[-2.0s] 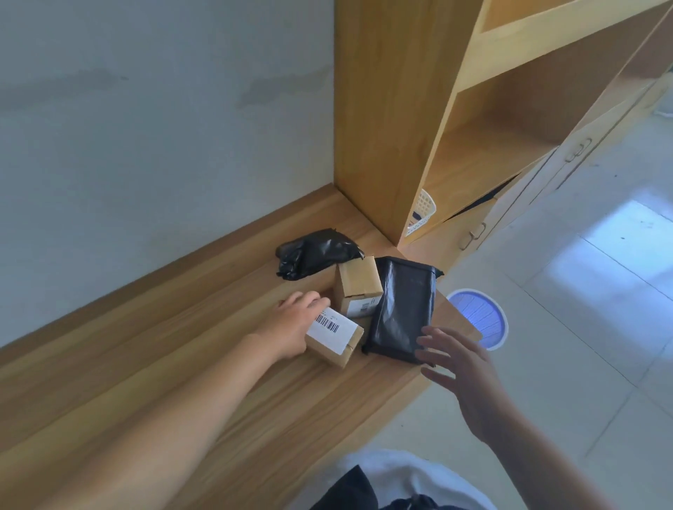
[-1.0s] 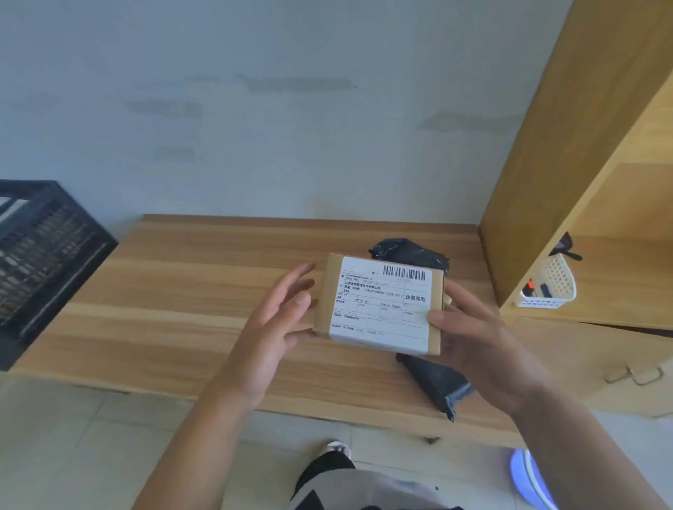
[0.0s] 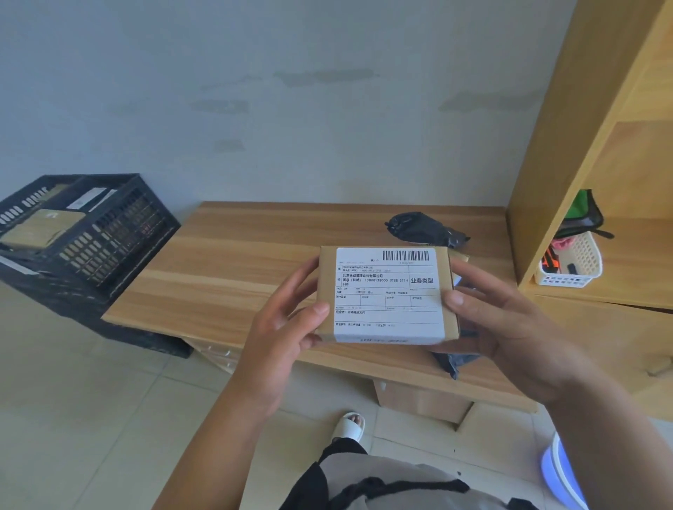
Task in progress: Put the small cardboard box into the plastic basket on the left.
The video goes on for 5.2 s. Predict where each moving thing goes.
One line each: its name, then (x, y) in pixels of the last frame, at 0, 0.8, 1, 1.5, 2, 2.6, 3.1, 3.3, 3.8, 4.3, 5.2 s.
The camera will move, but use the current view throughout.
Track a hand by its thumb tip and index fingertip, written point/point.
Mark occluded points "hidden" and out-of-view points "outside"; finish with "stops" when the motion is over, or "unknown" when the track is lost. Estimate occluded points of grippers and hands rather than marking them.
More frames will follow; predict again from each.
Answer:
small cardboard box with white label: (386, 295) (334, 334) (232, 364) outside outside outside outside outside outside outside outside
left hand: (327, 306)/(324, 255) (275, 345)/(273, 293) (171, 389)/(174, 332) outside outside outside outside outside outside outside outside/(4, 205)
right hand: (446, 296)/(425, 255) (406, 333)/(382, 288) (309, 354)/(288, 310) outside outside outside outside outside outside outside (19, 218)/(31, 201)

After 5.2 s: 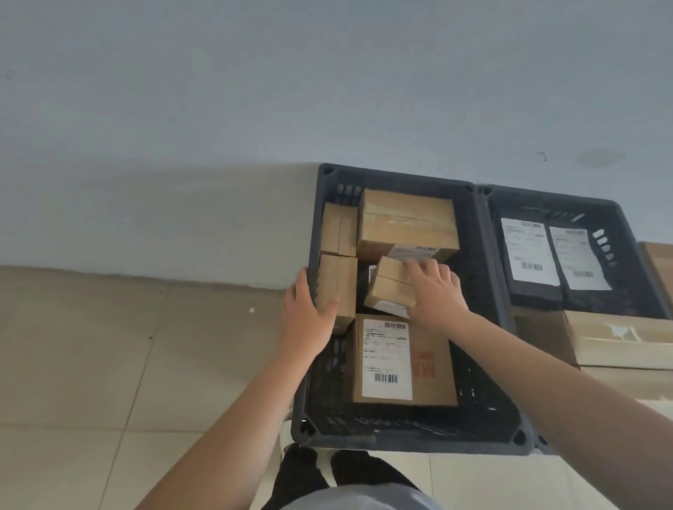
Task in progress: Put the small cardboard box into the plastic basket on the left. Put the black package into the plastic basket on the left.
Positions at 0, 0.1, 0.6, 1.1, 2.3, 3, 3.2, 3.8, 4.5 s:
small cardboard box with white label: (397, 288) (390, 279) (386, 268) (391, 272) (531, 384) hidden hidden hidden hidden
left hand: (338, 295)/(304, 265) (334, 297)/(302, 266) (329, 301)/(297, 269) (325, 301)/(298, 269) outside outside outside outside outside
right hand: (405, 309)/(405, 260) (399, 301)/(395, 254) (400, 293)/(385, 252) (387, 294)/(386, 251) outside outside outside outside outside

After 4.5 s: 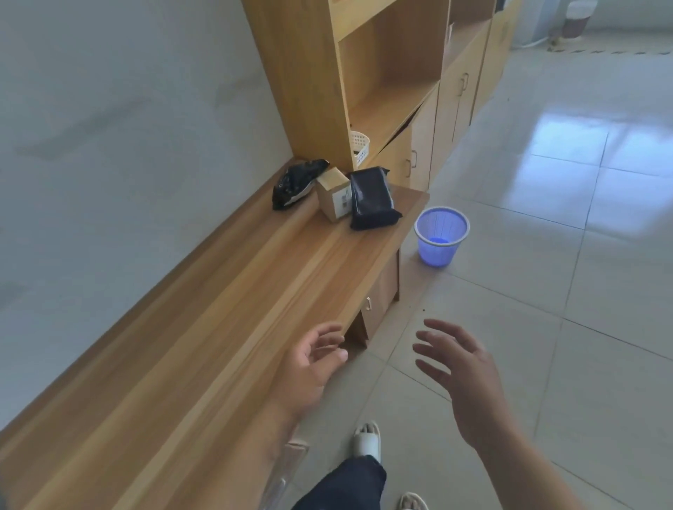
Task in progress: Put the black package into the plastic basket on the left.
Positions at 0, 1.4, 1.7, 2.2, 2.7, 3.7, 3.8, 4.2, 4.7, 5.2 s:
black plastic package with white label: (298, 183) (289, 180) (286, 177) (368, 132) (390, 120) (393, 126) (393, 131) (402, 142) (384, 184) (423, 429)
left hand: (346, 349)/(346, 327) (268, 170)/(274, 164) (271, 165)/(280, 156) (347, 101)/(355, 87) (360, 42)/(325, 56) (419, 140)/(378, 135) (419, 144)/(378, 137) (427, 157)/(391, 150) (423, 213)/(369, 201) (518, 480)/outside
right hand: (428, 336)/(422, 325) (375, 146)/(368, 142) (375, 149)/(370, 145) (410, 154)/(391, 139) (434, 123)/(414, 131) (438, 126)/(417, 134) (437, 127)/(415, 132) (443, 137)/(422, 131) (429, 170)/(399, 161) (475, 366)/(410, 373)

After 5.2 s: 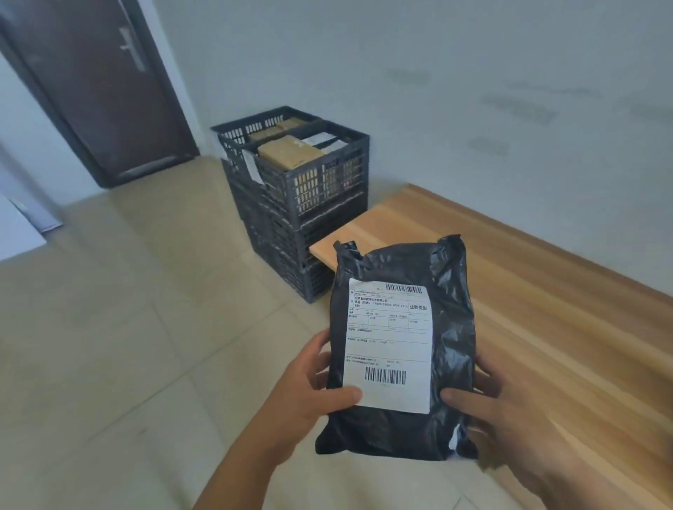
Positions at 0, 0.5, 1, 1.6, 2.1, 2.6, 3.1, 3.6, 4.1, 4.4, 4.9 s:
black plastic package with white label: (400, 350) (265, 344) (242, 245) (186, 191) (155, 158) (188, 125) (224, 119) (254, 144) (248, 137) (254, 150) (256, 154)
left hand: (363, 398)/(351, 330) (234, 393)/(225, 337) (220, 270)/(202, 231) (166, 205)/(155, 181) (129, 160)/(131, 147) (172, 124)/(170, 111) (215, 119)/(219, 111) (241, 141)/(251, 143) (254, 142)/(264, 128) (258, 150)/(271, 148) (259, 153)/(272, 154)
right hand: (444, 403)/(439, 346) (297, 372)/(302, 331) (267, 269)/(263, 250) (208, 206)/(208, 200) (174, 171)/(176, 168) (201, 138)/(203, 136) (248, 119)/(248, 120) (258, 140)/(274, 137) stops

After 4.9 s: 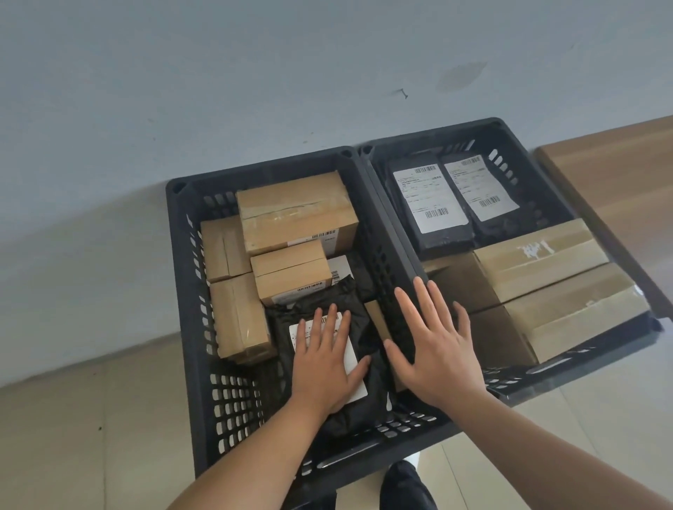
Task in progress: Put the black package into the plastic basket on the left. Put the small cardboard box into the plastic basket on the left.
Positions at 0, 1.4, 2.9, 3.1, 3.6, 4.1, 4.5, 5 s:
left hand: (369, 351)/(345, 314) outside outside outside outside outside outside outside
right hand: (387, 338)/(399, 288) outside outside outside outside outside outside outside

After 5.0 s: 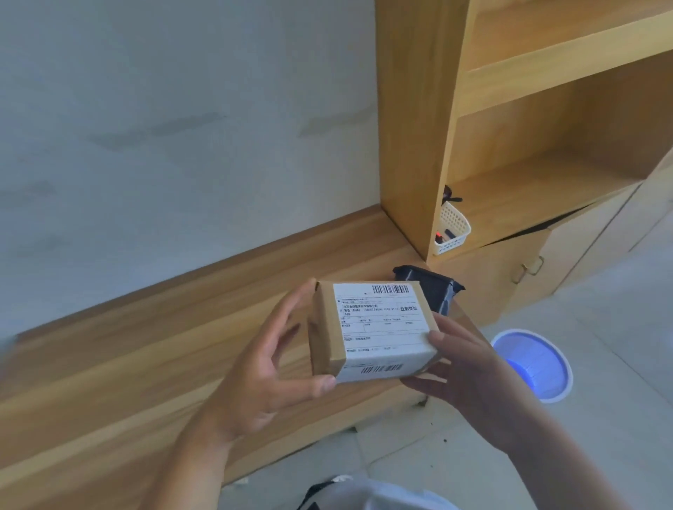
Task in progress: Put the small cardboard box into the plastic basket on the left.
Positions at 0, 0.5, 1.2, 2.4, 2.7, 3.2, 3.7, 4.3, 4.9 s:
small cardboard box with white label: (373, 330) (362, 376) (292, 475) outside outside outside outside outside outside
left hand: (339, 389)/(316, 285) (345, 462)/(318, 387) outside unknown
right hand: (427, 342)/(400, 312) (437, 410)/(413, 350) outside/(334, 457) unknown

